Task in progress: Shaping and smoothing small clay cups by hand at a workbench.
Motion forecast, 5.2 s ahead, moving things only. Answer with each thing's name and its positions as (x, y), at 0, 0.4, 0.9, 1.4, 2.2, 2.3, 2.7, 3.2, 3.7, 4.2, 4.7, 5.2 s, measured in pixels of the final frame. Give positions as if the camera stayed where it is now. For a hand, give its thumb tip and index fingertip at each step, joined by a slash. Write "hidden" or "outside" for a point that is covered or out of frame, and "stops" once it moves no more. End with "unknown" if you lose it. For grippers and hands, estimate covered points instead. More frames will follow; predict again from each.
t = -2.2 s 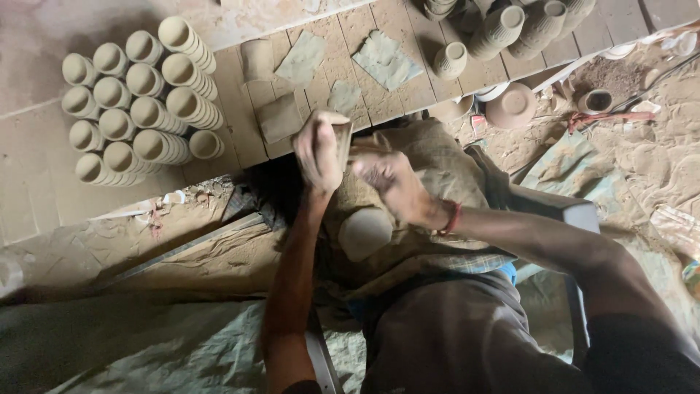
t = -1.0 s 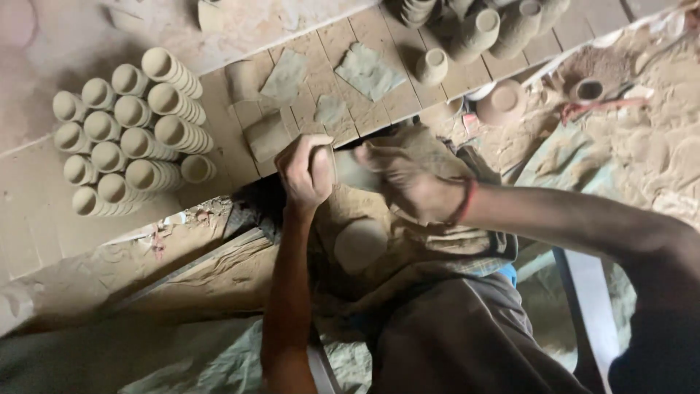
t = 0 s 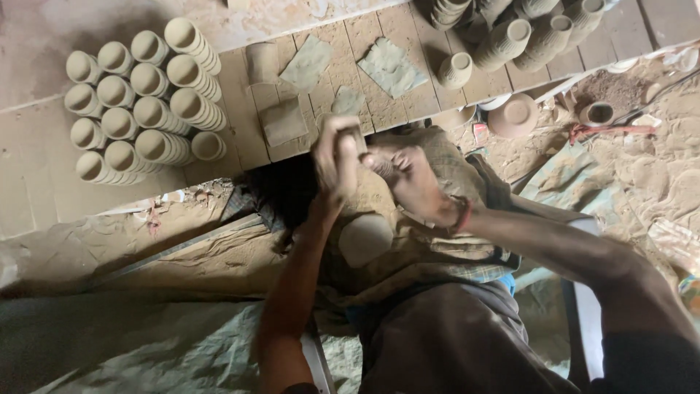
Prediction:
small clay cup: (350, 147) (351, 156) (362, 161) (345, 151) (350, 154) (355, 156) (354, 148) (349, 151) (340, 144) (346, 152) (361, 147) (357, 156)
small grey-green sandpaper scrap: (377, 162) (374, 160) (392, 151) (410, 142) (367, 172) (369, 170) (376, 164) (375, 155) (375, 156) (375, 156) (380, 157) (386, 157)
left hand: (347, 137)/(358, 128) (338, 136)/(357, 132) (344, 129)/(364, 135) (345, 129)/(350, 130) (329, 126)/(354, 127) (334, 126)/(358, 129) (339, 127)/(357, 126) (336, 125)/(353, 127) (317, 120)/(342, 114) (341, 131)/(356, 128) (339, 121)/(364, 123) (357, 142)/(367, 132)
right hand: (368, 156)/(359, 157) (367, 168)/(360, 171) (369, 194)/(356, 180) (422, 136)/(405, 137) (377, 158)/(354, 152) (371, 162)/(352, 149) (365, 178)/(359, 173) (381, 168)/(376, 175) (417, 144)/(397, 128) (373, 163)/(359, 165) (374, 169)/(359, 163) (388, 144)/(379, 164)

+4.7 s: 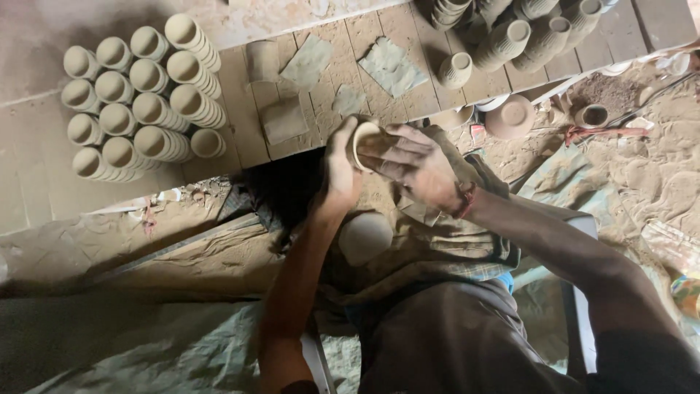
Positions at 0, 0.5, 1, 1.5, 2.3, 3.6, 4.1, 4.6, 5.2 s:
small clay cup: (366, 147) (364, 156) (354, 153) (330, 133) (199, 155) (211, 129) stops
small clay cup: (457, 68) (457, 68) (457, 68) (457, 68) (457, 68) (457, 68) (457, 68) (462, 69) (429, 72)
small grey-green sandpaper scrap: (384, 157) (390, 157) (397, 173) hidden hidden hidden hidden (434, 187) (440, 188)
left hand: (343, 120)/(367, 123) (363, 142)/(372, 131) (344, 119)/(360, 126) (334, 107)/(343, 118) (216, 151)/(204, 151) (475, 148)/(477, 114) (640, 279)/outside (447, 90)/(448, 61) (424, 83)/(425, 63)
right hand: (378, 169)/(363, 163) (392, 144)/(382, 164) (393, 160)/(372, 152) (420, 148)/(407, 130) (427, 179)/(410, 159) (448, 196)/(453, 187) (439, 181)/(437, 179) (428, 210)/(423, 193) (431, 204)/(426, 192)

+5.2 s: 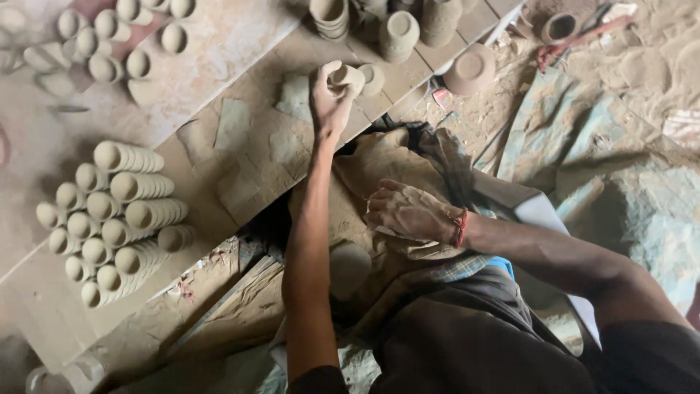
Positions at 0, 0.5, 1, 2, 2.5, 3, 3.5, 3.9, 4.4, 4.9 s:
small clay cup: (346, 80) (338, 95) (374, 71) (228, 57) (275, 170) (272, 196) (268, 200) (259, 203) (266, 206) (270, 194)
rounded grey sanding pad: (349, 269) (349, 269) (349, 269) (349, 269) (349, 269) (349, 269) (349, 269) (349, 269) (346, 271) (332, 224)
small grey-green sandpaper scrap: (381, 223) (384, 231) (378, 227) (364, 205) (367, 240) (368, 263) (371, 290) stops
left hand: (351, 87)/(341, 67) (307, 101)/(327, 65) (377, 76)/(377, 56) (211, 62)/(221, 63) (257, 188)/(272, 194) (259, 212)/(279, 208) (253, 212)/(265, 212) (245, 214)/(259, 216) (256, 216)/(267, 221) (261, 207)/(267, 206)
right hand: (384, 235)/(376, 223) (385, 224)/(378, 218) (386, 227)/(378, 219) (387, 233)/(372, 210) (386, 221)/(368, 217) (394, 215)/(370, 200) (409, 245)/(399, 231) (399, 238)/(393, 222) (350, 260)/(350, 233) (370, 251)/(341, 214)

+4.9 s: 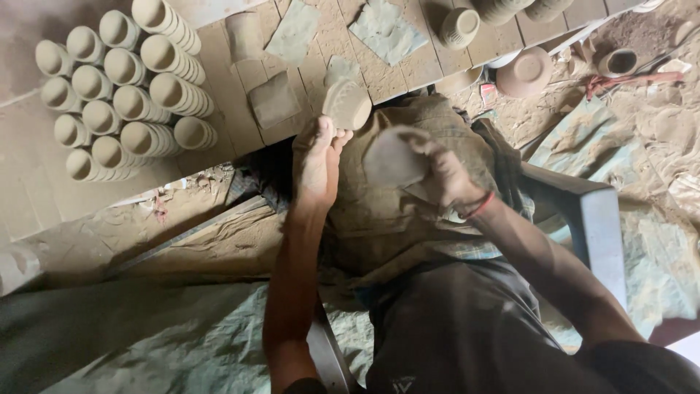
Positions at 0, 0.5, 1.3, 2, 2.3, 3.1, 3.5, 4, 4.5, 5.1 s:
small clay cup: (347, 105) (375, 112) (377, 123) (415, 150) (412, 149) (374, 122) (345, 109) (356, 117) (359, 118) (346, 100)
rounded grey sanding pad: (395, 158) (405, 121) (407, 142) (421, 130) (424, 132) (407, 131) (394, 126) (401, 126) (401, 117) (387, 130)
left hand: (321, 124)/(327, 125) (378, 143)/(371, 130) (363, 140)/(364, 136) (405, 160)/(411, 157) (392, 151)/(394, 141) (384, 147)/(378, 128) (359, 135)/(345, 113) (367, 140)/(358, 125) (354, 138)/(361, 132) (369, 122)/(367, 116)
right hand: (434, 189)/(412, 148) (448, 93)/(395, 91) (364, 130)/(373, 115) (381, 122)/(386, 106) (380, 126)/(381, 110) (401, 83)/(377, 57) (434, 101)/(387, 104) (436, 129)/(397, 104) (417, 129)/(407, 98) (425, 112)/(381, 101)

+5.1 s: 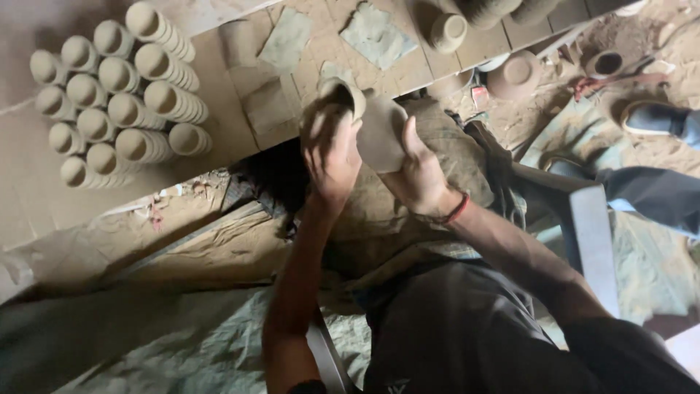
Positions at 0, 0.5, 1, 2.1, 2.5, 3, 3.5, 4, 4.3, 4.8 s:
small clay cup: (342, 101) (375, 110) (395, 134) (372, 131) (389, 134) (343, 109) (341, 111) (368, 128) (370, 146) (384, 129)
rounded grey sanding pad: (382, 132) (390, 112) (383, 104) (385, 110) (385, 100) (378, 124) (385, 113) (380, 113) (374, 113) (386, 92)
left hand: (365, 122)/(363, 117) (369, 117)/(368, 111) (391, 155)/(386, 155) (361, 147)/(363, 139) (386, 151)/(385, 138) (332, 133)/(345, 117) (324, 124)/(336, 108) (362, 146)/(362, 133) (348, 136)/(355, 125) (365, 137)/(383, 123)
right hand: (419, 114)/(376, 103) (426, 102)/(378, 102) (426, 97)/(378, 95) (384, 131)/(367, 72) (393, 92)/(356, 81) (395, 139)/(367, 87) (399, 161)/(394, 132) (365, 135)/(350, 77) (366, 158)/(353, 104) (419, 86)/(374, 85)

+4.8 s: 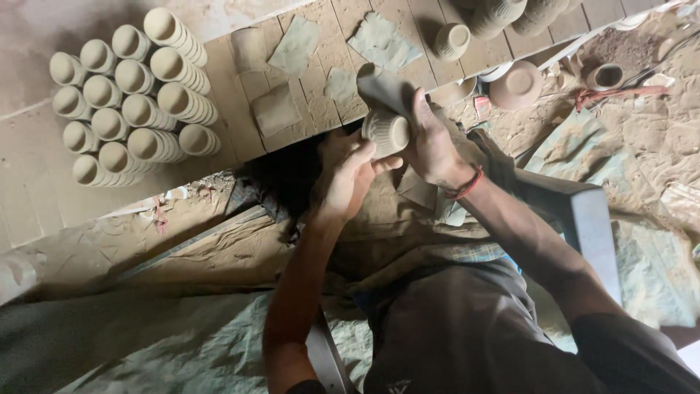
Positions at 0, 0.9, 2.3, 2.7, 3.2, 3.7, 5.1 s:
small clay cup: (386, 131) (385, 124) (385, 139) (360, 122) (359, 118) (351, 101) (366, 126)
rounded grey sanding pad: (388, 95) (389, 88) (395, 108) (402, 113) (404, 112) (388, 129) (401, 105)
left hand: (368, 138)/(385, 125) (381, 145)/(379, 134) (388, 159)/(361, 120) (337, 136)/(355, 113) (337, 134)/(350, 118) (372, 128)/(372, 118) (337, 136)/(353, 123)
right hand: (421, 89)/(377, 88) (433, 92)/(392, 93) (435, 109)/(398, 102) (443, 108)/(407, 97) (441, 111)/(409, 97) (420, 122)/(384, 108) (442, 103)/(404, 92)

